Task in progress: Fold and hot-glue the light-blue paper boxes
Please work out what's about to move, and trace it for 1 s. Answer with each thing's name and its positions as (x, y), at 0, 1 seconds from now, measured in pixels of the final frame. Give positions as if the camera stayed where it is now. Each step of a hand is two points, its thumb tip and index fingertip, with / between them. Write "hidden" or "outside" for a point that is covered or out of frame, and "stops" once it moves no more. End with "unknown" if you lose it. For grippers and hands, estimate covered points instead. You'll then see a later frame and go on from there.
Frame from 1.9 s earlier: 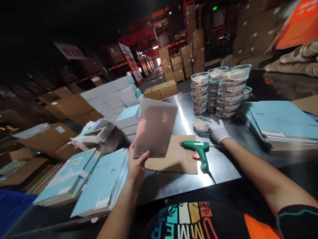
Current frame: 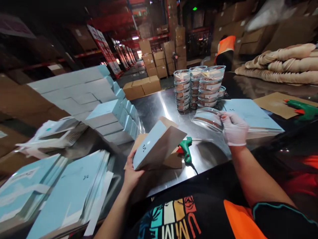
light-blue paper box: (158, 145) (157, 162)
lidded glass food container: (209, 120) (157, 154)
left hand: (148, 165)/(137, 150) (152, 171)/(150, 159)
right hand: (222, 115)/(217, 115) (165, 157)/(161, 147)

